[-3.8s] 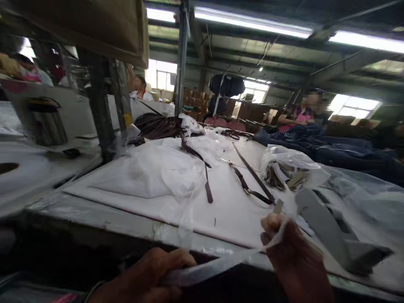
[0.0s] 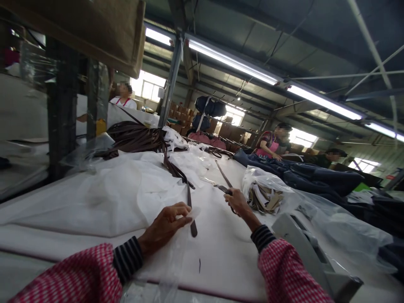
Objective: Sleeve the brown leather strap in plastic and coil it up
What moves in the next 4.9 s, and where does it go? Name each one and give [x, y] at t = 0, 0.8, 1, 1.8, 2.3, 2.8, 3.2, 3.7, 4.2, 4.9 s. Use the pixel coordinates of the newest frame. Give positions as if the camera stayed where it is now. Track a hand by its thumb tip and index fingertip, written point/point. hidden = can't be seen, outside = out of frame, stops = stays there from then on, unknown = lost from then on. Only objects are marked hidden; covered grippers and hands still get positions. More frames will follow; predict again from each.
brown leather strap with metal buckle: hidden [203, 228] [203, 233] [230, 184] [231, 192] [227, 195] [221, 204] [208, 244] [193, 275] [233, 194]
long translucent plastic sleeve: [178, 257] outside outside outside outside outside outside outside outside outside
left hand: [194, 217]/[188, 227] outside outside [164, 274]/[151, 292] [179, 275]/[163, 293] [178, 274]/[173, 286] [186, 278]/[184, 279] [175, 297]/outside outside [201, 296]/[195, 259]

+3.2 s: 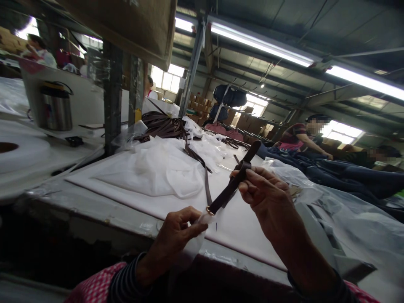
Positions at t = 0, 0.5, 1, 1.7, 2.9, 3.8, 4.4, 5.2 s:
brown leather strap with metal buckle: [239, 178] [227, 205] [215, 222] [252, 170] [267, 172] [255, 180] [259, 176] [248, 186]
long translucent plastic sleeve: [191, 247] [179, 256] outside [181, 264] [223, 203] [204, 255] [209, 249] [201, 250]
left hand: [210, 222]/[207, 226] [204, 228]/[200, 239] outside [222, 229]/[217, 211] [249, 212]/[238, 195] [253, 208]/[237, 168] [256, 217]/[244, 217] [252, 207]/[246, 206]
right hand: [246, 169]/[248, 171] [238, 199]/[238, 202] [215, 205]/[188, 223] [248, 162]/[247, 154] [254, 176]/[252, 165] [239, 193]/[235, 182] [251, 181]/[242, 183] [258, 181]/[234, 179]

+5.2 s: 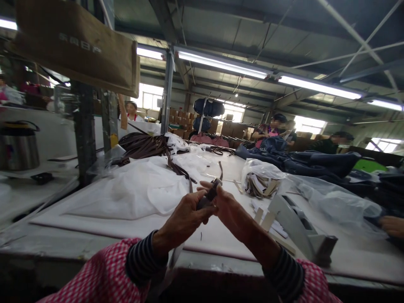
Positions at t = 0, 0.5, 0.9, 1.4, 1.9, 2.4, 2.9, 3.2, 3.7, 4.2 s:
brown leather strap with metal buckle: [213, 189] [220, 170] [214, 167] [206, 176] [222, 173] [220, 151] [241, 167] [245, 176] [209, 184] [208, 193]
long translucent plastic sleeve: [174, 259] [178, 240] [170, 241] [153, 255] [167, 263] [161, 225] [161, 233] [161, 241] [160, 265] [162, 270]
left hand: [219, 208]/[215, 208] [211, 176]/[217, 186] [213, 162]/[220, 166] [203, 185]/[192, 152] outside [166, 298]/[163, 285] unknown
right hand: [217, 184]/[202, 186] [225, 156]/[216, 161] [220, 150]/[207, 154] [208, 162]/[199, 163] [230, 152]/[221, 154] [234, 135]/[218, 140] [260, 145]/[250, 145] [256, 153]/[243, 155] [212, 166]/[200, 170] [212, 177]/[202, 186]

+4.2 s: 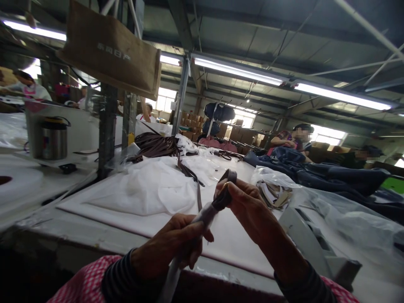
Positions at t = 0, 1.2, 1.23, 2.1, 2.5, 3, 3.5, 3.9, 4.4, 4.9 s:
brown leather strap with metal buckle: [222, 197] [221, 194] [221, 194] [227, 200] [224, 203] [219, 199] [219, 205] [217, 202] [214, 206] [221, 207]
long translucent plastic sleeve: [175, 269] [174, 270] [174, 270] [164, 272] [174, 269] [173, 271] [171, 280] [195, 220] [171, 280] [168, 281]
left hand: [204, 221]/[211, 240] [201, 235]/[205, 246] [201, 235]/[205, 247] [200, 228]/[201, 240] [201, 230]/[207, 245] [204, 234]/[204, 224] [211, 236]/[206, 245] [197, 220]/[198, 225] [210, 229]/[205, 234] [210, 233]/[208, 239]
right hand: [228, 182]/[218, 189] [229, 178]/[221, 188] [230, 178]/[221, 188] [233, 184]/[225, 197] [227, 188]/[221, 200] [223, 186]/[217, 195] [221, 192]/[214, 204] [220, 188]/[216, 200] [216, 196]/[212, 206] [225, 193]/[219, 204]

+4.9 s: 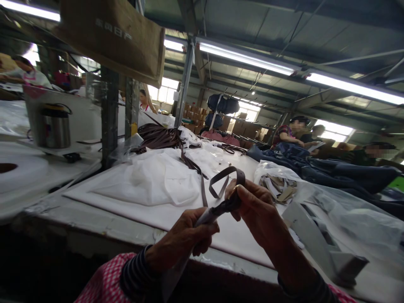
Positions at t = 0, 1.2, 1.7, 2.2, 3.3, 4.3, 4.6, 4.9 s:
brown leather strap with metal buckle: [230, 200] hidden hidden [262, 233] [246, 207] [233, 197] [234, 189] [233, 194]
long translucent plastic sleeve: [177, 271] hidden hidden hidden [206, 255] [196, 260] [197, 260] [189, 261]

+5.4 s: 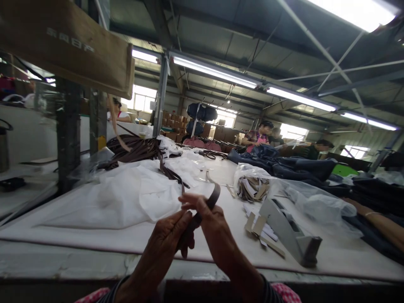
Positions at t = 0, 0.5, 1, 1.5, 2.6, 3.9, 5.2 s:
brown leather strap with metal buckle: [210, 202] [215, 216] [201, 214] [202, 165] [198, 119] [217, 101] [224, 141]
long translucent plastic sleeve: [183, 238] [178, 238] [173, 239] [168, 234] [141, 228] [179, 222] [207, 228]
left hand: [195, 211]/[196, 232] [191, 223]/[189, 248] [184, 216]/[179, 221] [204, 158]/[200, 174] [191, 110]/[188, 126] [224, 85]/[227, 101] [259, 113]/[253, 110]
right hand: [200, 197]/[186, 194] [192, 212]/[171, 206] [218, 183]/[188, 181] [215, 135]/[178, 142] [237, 99]/[215, 106] [237, 37]/[214, 63] [253, 58]/[222, 78]

